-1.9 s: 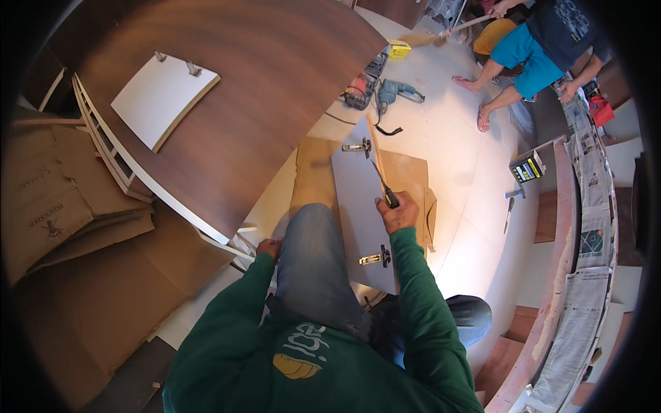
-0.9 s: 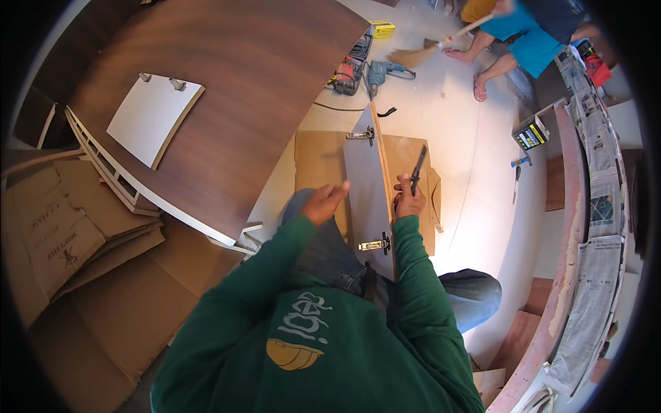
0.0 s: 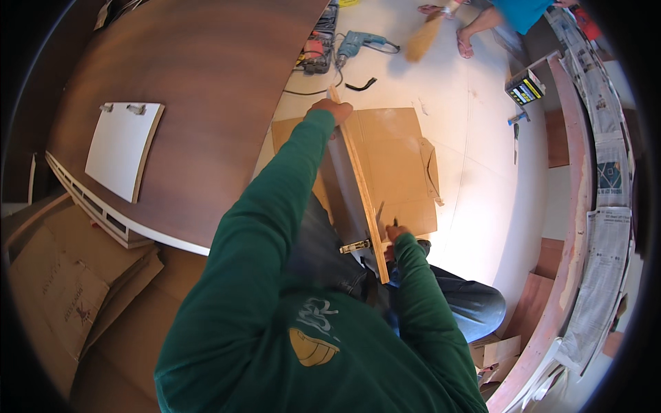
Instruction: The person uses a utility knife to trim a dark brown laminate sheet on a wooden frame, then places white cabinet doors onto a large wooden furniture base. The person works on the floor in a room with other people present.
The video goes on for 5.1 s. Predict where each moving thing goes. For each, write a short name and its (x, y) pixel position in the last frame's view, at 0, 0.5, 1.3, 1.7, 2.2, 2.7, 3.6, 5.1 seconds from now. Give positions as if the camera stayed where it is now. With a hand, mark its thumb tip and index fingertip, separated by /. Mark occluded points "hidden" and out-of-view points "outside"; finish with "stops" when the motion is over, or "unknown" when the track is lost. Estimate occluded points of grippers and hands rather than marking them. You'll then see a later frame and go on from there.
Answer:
white cabinet door with two hinges: (352, 188) (349, 184) (383, 87) (369, 107) (374, 129) (376, 131) (362, 143) (375, 116)
black utility knife: (396, 225) (401, 213) (411, 191) (419, 184) (431, 133) (413, 119) (409, 103) (411, 95)
left hand: (347, 110)/(337, 118) (342, 108)/(333, 119) (380, 57)/(369, 48) (361, 94)/(355, 82) (371, 180)/(358, 140) (368, 203)/(343, 161) (307, 224)/(286, 206) (316, 388)/(345, 344)
right hand: (385, 225)/(387, 234) (360, 241)/(363, 242) (400, 189)/(397, 198) (408, 182)/(407, 191) (410, 128)/(417, 134) (385, 117)/(396, 108) (385, 105)/(396, 94) (407, 119)/(421, 108)

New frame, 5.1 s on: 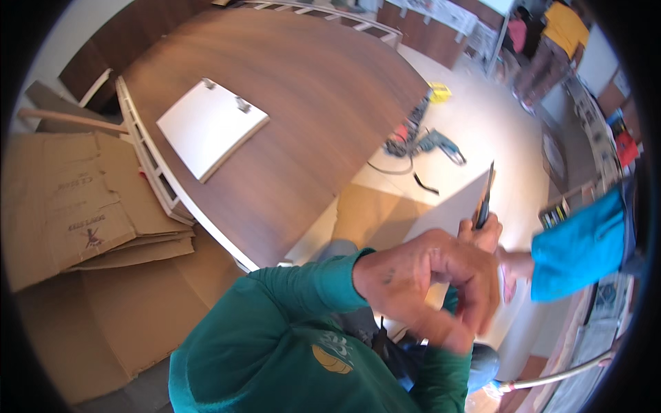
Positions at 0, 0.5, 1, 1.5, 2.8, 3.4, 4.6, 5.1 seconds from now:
white cabinet door with two hinges: (452, 215) (451, 241) (444, 236) (439, 240) (444, 244) (442, 245) (446, 241) (438, 247)
black utility knife: (483, 209) (496, 220) (489, 195) (488, 200) (484, 197) (488, 200) (486, 212) (480, 200)
left hand: (456, 349)/(468, 326) (360, 287)/(349, 261) (353, 291)/(342, 270) (346, 310)/(332, 289) (351, 300)/(336, 279) (351, 300)/(338, 278) (348, 317)/(334, 298) (417, 306)/(402, 269)
right hand: (474, 225)/(486, 220) (481, 231)/(491, 224) (473, 211)/(486, 201) (473, 214)/(484, 200) (471, 214)/(485, 203) (471, 215)/(486, 205) (472, 219)/(485, 205) (466, 212)/(472, 197)

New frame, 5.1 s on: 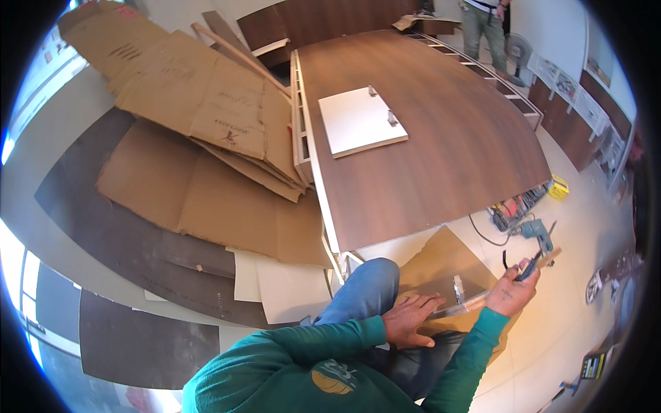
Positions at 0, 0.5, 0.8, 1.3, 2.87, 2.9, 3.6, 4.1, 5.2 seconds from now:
white cabinet door with two hinges: (477, 292) (492, 292) (485, 306) (500, 320) (455, 106) (453, 108) (439, 113) (436, 110) (433, 104)
black utility knife: (531, 265) (526, 279) (530, 297) (550, 326) (488, 147) (487, 147) (468, 142) (497, 165) (505, 234)
left hand: (430, 339)/(438, 298) (456, 326)/(453, 314) (448, 332)/(450, 316) (461, 327)/(459, 345) (436, 108)/(429, 110) (434, 108)/(428, 111) (416, 114)/(410, 119) (421, 106)/(409, 109) (426, 221)/(418, 228)
right hand: (515, 272)/(525, 261) (513, 282)/(523, 274) (521, 292)/(537, 289) (533, 307)/(543, 314) (476, 140)/(479, 150) (474, 140)/(478, 151) (455, 137)/(459, 148) (493, 155)/(492, 161) (502, 227)/(497, 250)

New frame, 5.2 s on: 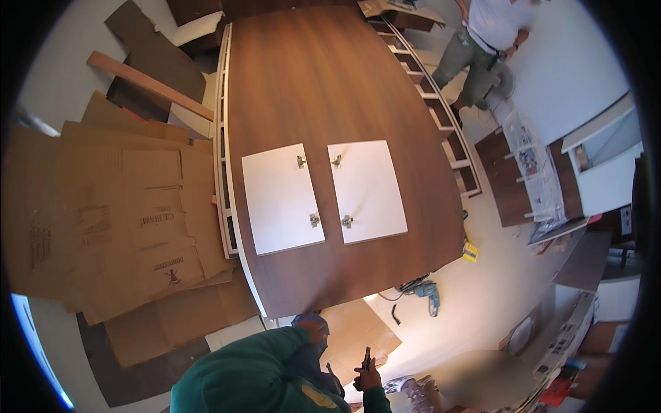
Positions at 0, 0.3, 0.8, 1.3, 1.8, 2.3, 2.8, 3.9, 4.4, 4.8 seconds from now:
black utility knife: (367, 360) (381, 363) (397, 358) (390, 357) (379, 362) (358, 349) (261, 344) hidden hidden hidden
left hand: (324, 335)/(321, 326) (310, 334)/(307, 337) (297, 325)/(290, 334) (300, 328)/(292, 327) (334, 337)/(328, 320) (339, 351)/(358, 332) (267, 349)/(260, 340) (247, 388)/(252, 381) (257, 391)/(264, 388) (280, 401)/(283, 394)
right hand: (363, 363)/(361, 362) (378, 373)/(380, 366) (389, 365)/(400, 352) (385, 359)/(385, 359) (385, 368)/(385, 365) (357, 361)/(354, 344) (376, 357)/(377, 355) (370, 374)/(369, 377) (376, 367)/(376, 367) (399, 355)/(397, 358)

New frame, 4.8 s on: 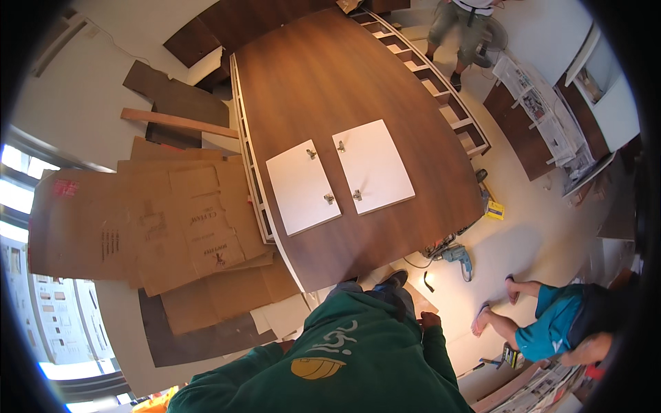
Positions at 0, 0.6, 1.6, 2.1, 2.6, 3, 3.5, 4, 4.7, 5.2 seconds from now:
black utility knife: hidden hidden hidden hidden (326, 234) (444, 289) (349, 351) hidden hidden hidden
left hand: (300, 354)/(306, 351) (319, 357)/(323, 348) (323, 340)/(323, 341) (293, 335)/(296, 336) (313, 244)/(314, 242) (417, 299)/(427, 296) (343, 245)/(346, 238) (319, 239)/(314, 240) (308, 258)/(304, 259) (318, 269)/(314, 269)
right hand: (419, 316)/(418, 319) (439, 309)/(435, 312) (436, 299)/(433, 303) (419, 302)/(417, 305) (383, 257)/(391, 250) (437, 295)/(446, 291) (349, 344)/(347, 342) (345, 355)/(341, 352) (378, 361)/(372, 357) (409, 344)/(406, 342)

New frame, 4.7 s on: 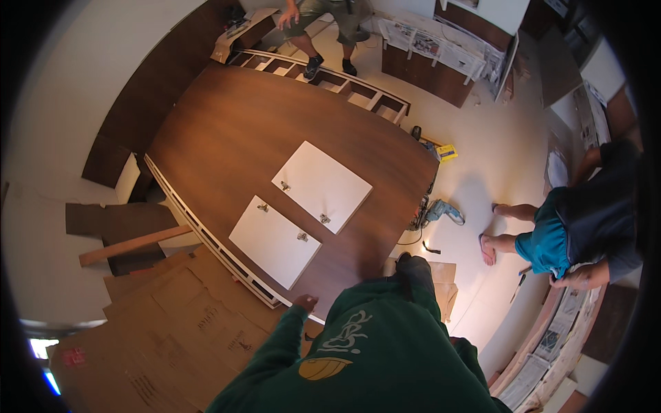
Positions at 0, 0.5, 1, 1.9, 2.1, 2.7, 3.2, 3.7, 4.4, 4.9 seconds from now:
left hand: (318, 298)/(315, 301) (332, 301)/(330, 304) (337, 307)/(335, 309) (345, 314)/(345, 317) (340, 313)/(344, 318) (331, 302)/(333, 304) (330, 299)/(330, 304) (329, 302)/(331, 307) (336, 308)/(336, 310) (343, 306)/(342, 309)
right hand: (437, 338)/(430, 338) (453, 307)/(449, 307) (461, 249)/(460, 250) (450, 279)/(449, 278) (453, 294)/(452, 293) (443, 341)/(444, 338) (431, 343)/(428, 340) (433, 339)/(431, 339) (446, 334)/(443, 333) (453, 317)/(449, 311)

